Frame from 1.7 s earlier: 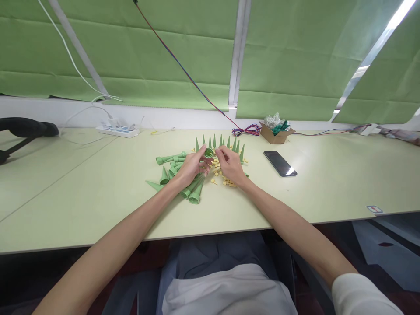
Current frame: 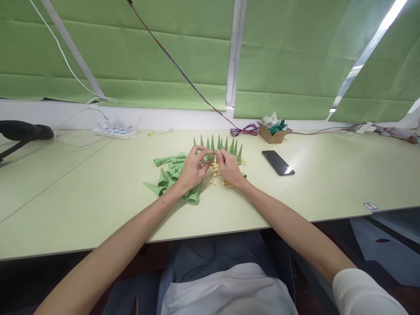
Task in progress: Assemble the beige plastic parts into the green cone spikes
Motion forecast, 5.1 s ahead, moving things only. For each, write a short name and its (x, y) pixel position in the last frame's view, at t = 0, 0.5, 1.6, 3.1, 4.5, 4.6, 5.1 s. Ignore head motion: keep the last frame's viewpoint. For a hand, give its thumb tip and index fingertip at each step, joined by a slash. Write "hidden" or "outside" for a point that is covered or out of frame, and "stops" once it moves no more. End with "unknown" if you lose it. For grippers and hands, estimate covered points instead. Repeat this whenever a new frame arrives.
left hand: (213, 160)/(215, 156) (211, 150)/(209, 164) (215, 159)/(209, 165) (215, 159)/(210, 155) (216, 155)/(211, 164) (210, 148)/(211, 161) (214, 152)/(212, 161)

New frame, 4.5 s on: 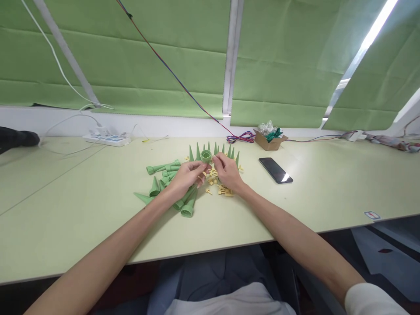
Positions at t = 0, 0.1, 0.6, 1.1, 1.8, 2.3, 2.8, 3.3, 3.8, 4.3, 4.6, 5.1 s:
green cone spike: (206, 156) (206, 157) (207, 168) (207, 158) (209, 164) (211, 169) (208, 165) (206, 165) (205, 167) (205, 171) stops
left hand: (212, 162)/(208, 172) (207, 156)/(208, 169) (211, 160)/(209, 169) (212, 167)/(207, 163) (212, 158)/(210, 173) (216, 172)/(207, 170) (215, 167)/(205, 167) (214, 165)/(210, 165) (214, 168)/(205, 176) (209, 162)/(205, 177) stops

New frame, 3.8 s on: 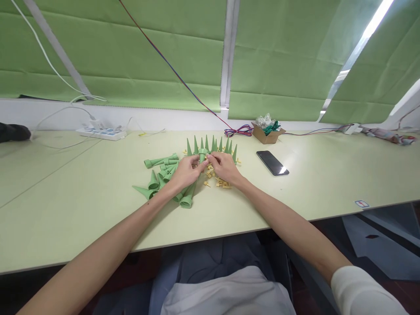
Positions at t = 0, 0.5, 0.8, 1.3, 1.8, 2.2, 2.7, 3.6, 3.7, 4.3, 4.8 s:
green cone spike: (202, 160) (202, 164) (203, 165) (202, 165) (204, 167) (207, 168) (206, 165) (206, 169) stops
left hand: (211, 161)/(202, 169) (206, 155)/(203, 170) (206, 156)/(203, 171) (207, 155)/(204, 169) (214, 158)/(210, 171) (215, 159)/(206, 170) (217, 164)/(211, 165) (216, 169)/(210, 171) (216, 169)/(209, 171) (215, 167)/(217, 166) (215, 167)/(216, 167)
right hand: (208, 155)/(215, 165) (208, 154)/(216, 165) (207, 154)/(214, 167) (208, 154)/(215, 165) (209, 151)/(216, 163) (209, 149)/(216, 164) (205, 151)/(211, 165) (205, 153)/(208, 151) stops

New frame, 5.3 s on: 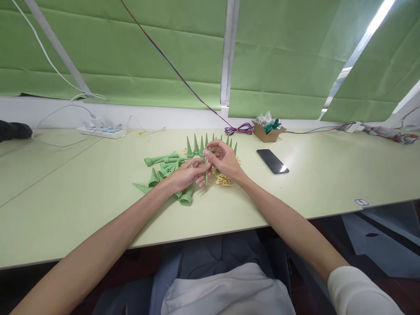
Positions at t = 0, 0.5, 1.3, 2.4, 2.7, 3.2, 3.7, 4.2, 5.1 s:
left hand: (215, 168)/(211, 169) (216, 170)/(213, 169) (215, 170)/(208, 161) (217, 168)/(215, 157) (216, 167)/(215, 155) (217, 168)/(216, 156) (214, 159)/(217, 152) (209, 154)/(213, 151) (204, 160)/(202, 157)
right hand: (203, 153)/(207, 149) (203, 153)/(210, 149) (208, 151)/(209, 150) (205, 157)/(204, 153) (206, 155)/(205, 151) (207, 155)/(207, 149) (206, 152)/(208, 149) (205, 155)/(208, 149) (207, 176)/(209, 175)

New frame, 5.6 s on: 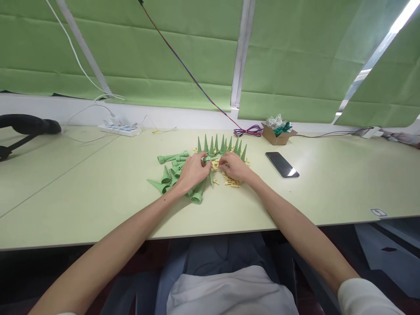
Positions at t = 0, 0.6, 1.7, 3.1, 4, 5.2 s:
left hand: (211, 161)/(210, 158) (213, 159)/(211, 156) (215, 170)/(213, 167) (212, 156)/(214, 159) (212, 164)/(218, 164) (207, 157)/(211, 158)
right hand: (221, 166)/(220, 168) (223, 151)/(222, 153) (224, 152)/(223, 157) (219, 152)/(220, 154) (221, 150)/(222, 153) (217, 157)/(219, 163)

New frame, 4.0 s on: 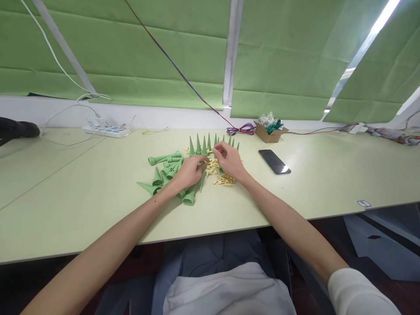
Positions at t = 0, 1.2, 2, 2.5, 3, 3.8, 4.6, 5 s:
green cone spike: (202, 179) (202, 173) (202, 163) stops
left hand: (204, 164)/(211, 164) (200, 157)/(204, 158) (209, 165)/(207, 158) stops
right hand: (214, 150)/(215, 153) (210, 157)/(212, 163) (208, 158)/(211, 165) (208, 156)/(217, 166) (205, 161)/(213, 167) (206, 156)/(221, 166) (207, 156)/(210, 161) (208, 157)/(210, 162)

